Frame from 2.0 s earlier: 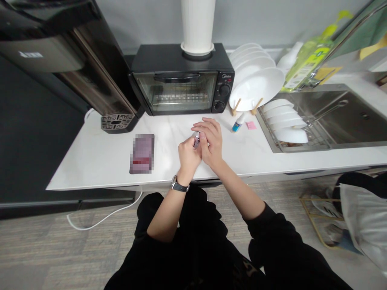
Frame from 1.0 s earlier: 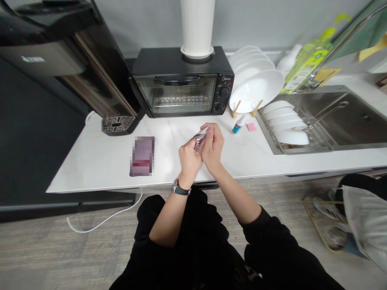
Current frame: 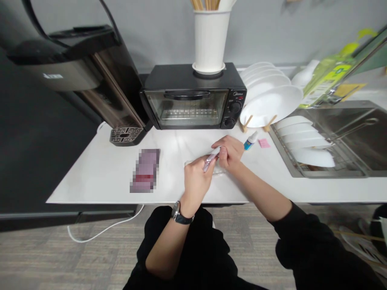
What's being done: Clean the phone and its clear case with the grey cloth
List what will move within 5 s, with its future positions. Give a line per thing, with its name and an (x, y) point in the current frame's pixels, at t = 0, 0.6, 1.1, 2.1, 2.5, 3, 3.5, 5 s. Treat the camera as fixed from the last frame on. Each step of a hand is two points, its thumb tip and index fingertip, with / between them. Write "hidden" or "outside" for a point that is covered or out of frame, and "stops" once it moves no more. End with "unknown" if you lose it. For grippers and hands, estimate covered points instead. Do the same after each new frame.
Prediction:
black-screen smartphone with pink frame: (209, 161) (205, 167) (206, 163) (203, 166) (206, 159) (201, 164) (205, 162) (200, 150)
light grey cloth: (215, 153) (202, 161) (204, 157) (199, 161) (210, 151) (198, 160) (206, 155) (208, 133)
left hand: (213, 160)/(213, 168) (207, 164)/(206, 176) (207, 162)/(206, 173) (203, 165)/(205, 174) (210, 158)/(204, 171) (205, 164)/(202, 174) (208, 161)/(203, 172) (197, 129)/(206, 133)
right hand: (221, 149)/(210, 150) (212, 162)/(201, 157) (213, 156)/(202, 153) (206, 163)/(195, 157) (216, 147)/(205, 146) (205, 161)/(194, 155) (212, 154)/(201, 151) (207, 136)/(206, 137)

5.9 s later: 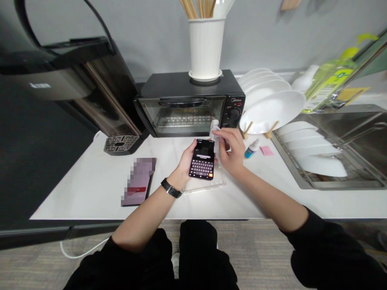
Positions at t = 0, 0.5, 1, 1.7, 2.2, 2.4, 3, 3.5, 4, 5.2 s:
black-screen smartphone with pink frame: (203, 159) (202, 156) (204, 160) (204, 159) (195, 151) (197, 153) (205, 162) (196, 151) (207, 164) (206, 163)
light grey cloth: (215, 133) (210, 134) (204, 141) (207, 140) (195, 163) (202, 147) (201, 143) (200, 150) (206, 140) (201, 144)
left hand: (197, 139)/(211, 143) (191, 135)/(209, 142) (196, 137)/(209, 143) (197, 139)/(210, 143) (182, 135)/(195, 130) (185, 135)/(197, 129) (196, 138)/(210, 136) (182, 133)/(195, 125) (199, 140)/(212, 138) (199, 140)/(210, 136)
right hand: (222, 138)/(212, 133) (216, 138)/(205, 134) (204, 144)/(200, 144) (206, 143)/(202, 141) (195, 166)/(194, 165) (202, 152)/(201, 153) (200, 152)/(195, 149) (202, 157)/(198, 157) (205, 145)/(200, 143) (200, 151)/(196, 151)

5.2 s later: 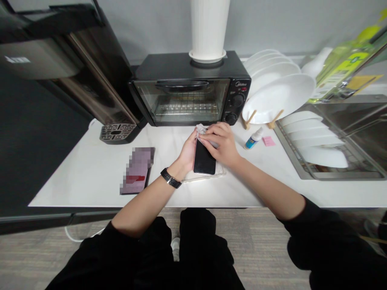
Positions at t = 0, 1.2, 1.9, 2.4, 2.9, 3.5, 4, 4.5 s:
black-screen smartphone with pink frame: (206, 152) (198, 146) (203, 148) (189, 138) (199, 145) (188, 139) (200, 146) (194, 141)
light grey cloth: (201, 132) (194, 145) (200, 133) (192, 149) (201, 131) (193, 148) (202, 130) (195, 144)
left hand: (199, 128)/(211, 124) (188, 126)/(203, 121) (192, 128)/(207, 124) (175, 127)/(188, 118) (188, 128)/(203, 124) (174, 127)/(186, 118) (190, 126)/(205, 122) (180, 127)/(196, 120)
right hand: (200, 140)/(196, 140) (195, 154)/(192, 153) (198, 143)/(193, 130) (195, 164)/(184, 154) (200, 145)/(193, 128) (196, 162)/(183, 151) (200, 144)/(193, 127) (194, 162)/(183, 146)

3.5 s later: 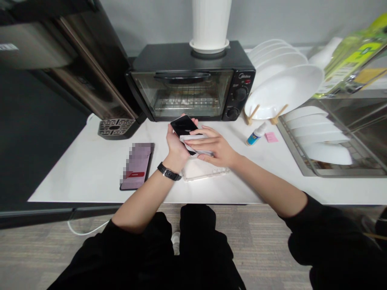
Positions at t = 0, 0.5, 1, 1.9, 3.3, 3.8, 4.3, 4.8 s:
black-screen smartphone with pink frame: (188, 135) (201, 142) (195, 137) (199, 140) (190, 133) (191, 134) (194, 158) (201, 166)
light grey cloth: (193, 143) (203, 125) (195, 140) (196, 135) (199, 141) (194, 143) (216, 123) (218, 137)
left hand: (173, 122)/(186, 113) (190, 121)/(206, 117) (180, 122)/(196, 115) (187, 121)/(203, 115) (176, 117)/(191, 108) (180, 116)/(195, 109) (203, 138)/(207, 141) (223, 162)/(215, 163)
right hand: (196, 158)/(183, 147) (201, 140)/(194, 122) (194, 158)/(184, 142) (194, 156)/(184, 133) (198, 147)/(186, 141) (191, 154)/(181, 142) (226, 113)/(211, 111) (214, 123)/(204, 133)

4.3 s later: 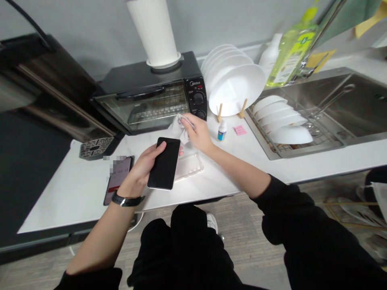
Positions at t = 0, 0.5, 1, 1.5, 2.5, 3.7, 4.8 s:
black-screen smartphone with pink frame: (164, 164) (173, 170) (181, 167) (180, 171) (179, 177) (174, 157) (170, 165)
clear phone case: (183, 168) (183, 168) (183, 168) (181, 171) (180, 178) (174, 157) (171, 164)
light grey cloth: (178, 129) (185, 140) (180, 142) (178, 140) (180, 139) (190, 148) (181, 135)
left hand: (169, 144)/(174, 146) (192, 162)/(187, 164) (191, 165)/(192, 154) (190, 179)/(191, 160) (170, 193)/(169, 169) (179, 177)/(176, 167) (154, 160)/(170, 151)
right hand: (181, 119)/(174, 118) (174, 130)/(174, 139) (171, 133)/(174, 143) (172, 137)/(173, 145) (173, 136)/(176, 144) (174, 135)/(174, 141) (178, 123)/(176, 127)

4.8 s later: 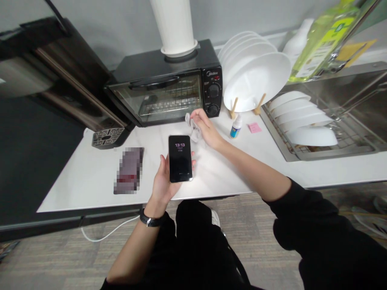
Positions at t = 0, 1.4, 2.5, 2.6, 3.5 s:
light grey cloth: (193, 129) (176, 169) (176, 166) (178, 150) (179, 155)
left hand: (164, 153)/(181, 145) (170, 160)/(173, 159) (165, 158)/(173, 152) (169, 157)/(180, 152) (169, 158)/(179, 151)
right hand: (191, 116)/(188, 120) (170, 175)/(172, 175) (170, 169)/(172, 168) (172, 152)/(174, 151) (173, 157)/(175, 156)

